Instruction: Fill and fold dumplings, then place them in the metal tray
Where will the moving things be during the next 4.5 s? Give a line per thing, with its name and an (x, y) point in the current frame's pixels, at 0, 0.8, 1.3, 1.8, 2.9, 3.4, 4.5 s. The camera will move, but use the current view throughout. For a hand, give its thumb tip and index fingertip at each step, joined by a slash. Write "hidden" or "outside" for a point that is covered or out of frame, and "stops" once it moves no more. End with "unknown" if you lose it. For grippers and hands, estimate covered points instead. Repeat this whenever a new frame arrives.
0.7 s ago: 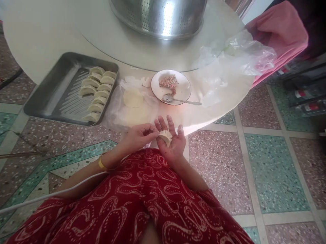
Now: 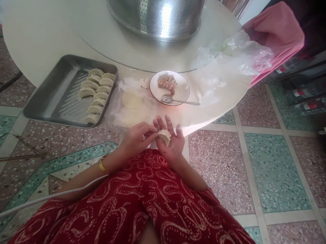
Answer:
left hand: (157, 134)/(155, 133) (160, 136)/(157, 136) (159, 135)/(156, 135) (158, 137)/(157, 135) (161, 138)/(159, 132) (162, 140)/(164, 134) (169, 146)/(168, 146)
right hand: (176, 125)/(167, 116) (177, 124)/(167, 117) (179, 124)/(169, 115) (179, 124)/(170, 115) (175, 124)/(164, 116) (170, 125)/(157, 118) (169, 127)/(160, 121)

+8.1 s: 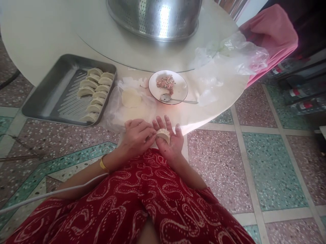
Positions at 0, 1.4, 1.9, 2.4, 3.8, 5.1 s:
folded dumpling: (164, 135) (163, 134) (152, 133) (140, 133) (86, 98) (86, 101)
left hand: (155, 134)/(153, 134) (156, 136)/(153, 135) (158, 138)/(165, 130) (138, 136)/(146, 129) (83, 102)/(90, 99) (83, 104)/(84, 98)
right hand: (175, 124)/(166, 116) (175, 124)/(166, 116) (171, 124)/(160, 117) (159, 119)/(145, 115) (176, 115)/(169, 109) (175, 116)/(168, 109)

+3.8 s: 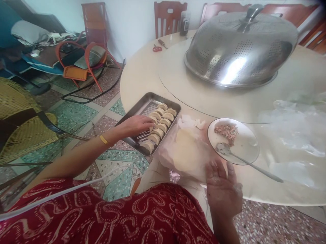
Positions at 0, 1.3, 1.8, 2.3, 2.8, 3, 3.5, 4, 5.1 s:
round dumpling wrapper: hidden hidden hidden hidden (188, 159) (188, 157) (202, 153) (194, 163) (210, 174)
metal spoon: (243, 161) (243, 161) (243, 161) (243, 161) (243, 161) (243, 161) (243, 161) (243, 161) (242, 151)
left hand: (149, 127)/(154, 126) (147, 128)/(148, 122) (147, 127)/(150, 123) (187, 133)/(185, 131) (176, 162)/(176, 161) (180, 160)/(178, 160) (182, 149)/(187, 148) (188, 145)/(205, 147) (205, 163)/(216, 163)
right hand: (240, 179)/(229, 164) (240, 181)/(228, 164) (239, 180)/(228, 164) (222, 183)/(217, 171) (197, 175)/(191, 169) (192, 172)/(189, 166) (211, 149)/(211, 146) (205, 176)/(200, 171) (265, 163)/(263, 160)

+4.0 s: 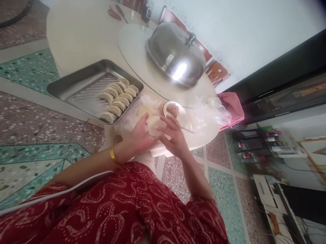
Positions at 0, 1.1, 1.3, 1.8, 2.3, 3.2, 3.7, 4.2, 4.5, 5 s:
round dumpling wrapper: (155, 125) (163, 137) (162, 133) (158, 131) (155, 130) (154, 131) (155, 131) (154, 131) (156, 131) (157, 131)
metal spoon: (185, 129) (180, 123) (180, 122) (179, 123) (181, 124) (185, 122) (183, 121) (182, 125) (188, 122) (183, 124)
left hand: (150, 114)/(163, 114) (161, 129)/(167, 130) (160, 124)/(167, 126) (157, 123)/(163, 125) (152, 121)/(160, 122) (152, 122)/(158, 123) (152, 122)/(159, 124) (152, 122)/(159, 123) (152, 123)/(159, 125) (156, 123)/(161, 125)
right hand: (163, 131)/(160, 129) (189, 127)/(188, 127) (189, 122)/(188, 127) (190, 121)/(188, 125) (191, 129)/(185, 127) (191, 127)/(186, 125) (187, 128)/(183, 126) (183, 133)/(180, 130) (194, 128)/(191, 127) (194, 129)/(190, 128)

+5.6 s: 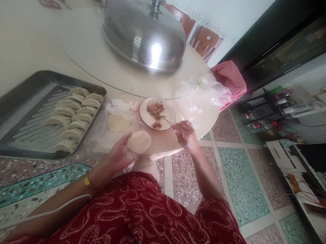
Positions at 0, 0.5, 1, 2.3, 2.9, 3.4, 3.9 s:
round dumpling wrapper: (139, 142) (139, 143) (147, 140) (144, 147) (144, 146) (146, 148) (146, 148)
metal spoon: (168, 122) (167, 129) (169, 125) (157, 154) (161, 155) (156, 158) (156, 161)
left hand: (133, 134)/(144, 131) (133, 134)/(143, 132) (142, 130)/(152, 130) (136, 136)/(148, 136) (136, 135)/(150, 136) (140, 135)/(152, 139) (141, 135)/(150, 141)
right hand: (174, 131)/(169, 128) (175, 133)/(169, 132) (184, 124)/(179, 127) (175, 164)/(169, 166) (179, 163)/(173, 166) (176, 168)/(168, 173) (175, 168)/(168, 174)

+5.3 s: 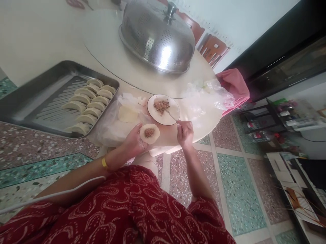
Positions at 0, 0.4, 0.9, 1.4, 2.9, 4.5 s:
metal spoon: (172, 117) (171, 121) (170, 123) (167, 134) (168, 137) (170, 143)
left hand: (143, 124)/(152, 124) (143, 124)/(154, 124) (144, 122)/(156, 122) (140, 122)/(152, 122) (141, 122)/(153, 121) (155, 128)/(160, 126)
right hand: (178, 124)/(174, 121) (181, 129)/(177, 127) (186, 127)/(181, 127) (183, 144)/(178, 142) (188, 150)/(183, 148) (186, 148)/(185, 145)

